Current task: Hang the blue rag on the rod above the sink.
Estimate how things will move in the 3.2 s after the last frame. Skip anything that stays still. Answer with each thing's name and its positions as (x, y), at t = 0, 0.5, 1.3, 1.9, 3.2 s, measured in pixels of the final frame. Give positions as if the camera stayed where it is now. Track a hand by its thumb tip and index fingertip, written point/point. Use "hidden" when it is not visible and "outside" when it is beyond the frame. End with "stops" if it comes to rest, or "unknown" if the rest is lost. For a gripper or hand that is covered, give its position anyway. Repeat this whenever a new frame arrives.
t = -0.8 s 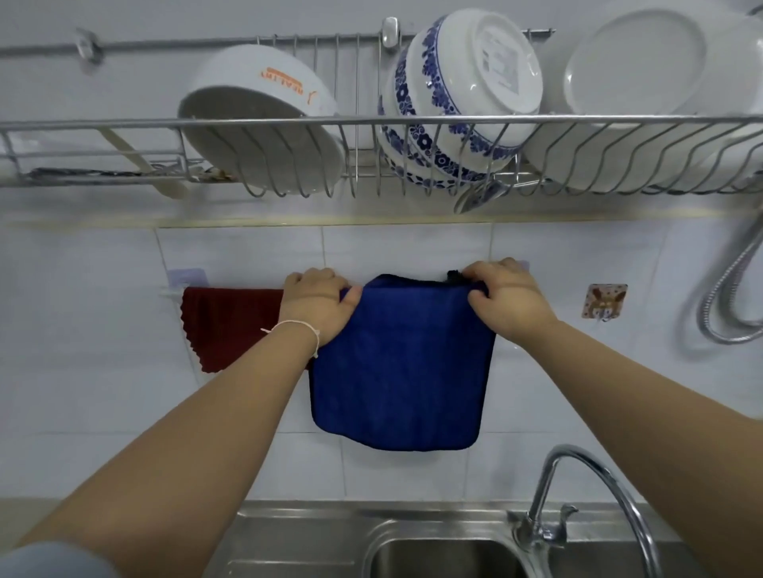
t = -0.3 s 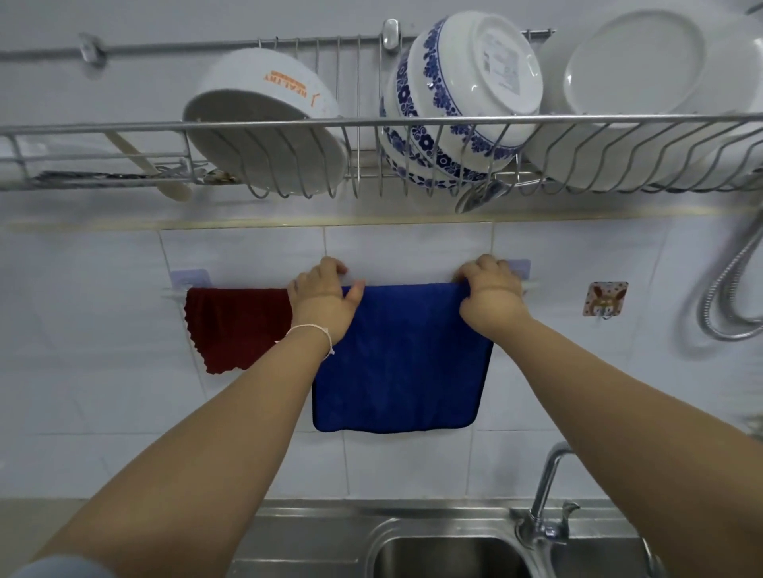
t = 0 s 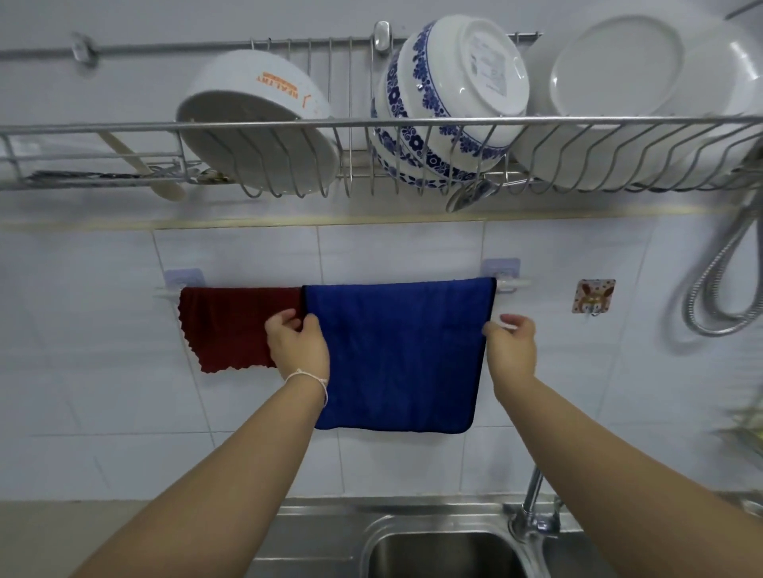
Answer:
blue rag with black trim: (399, 355) (408, 343) (406, 347) (406, 340) (403, 334)
left hand: (310, 315)/(294, 309) (301, 273)/(297, 283) (321, 303)/(317, 316) (314, 280)/(310, 284) (294, 294)/(288, 268)
right hand: (487, 327)/(497, 318) (495, 261)/(498, 262) (493, 301)/(498, 306) (488, 288)/(504, 293) (510, 288)/(520, 277)

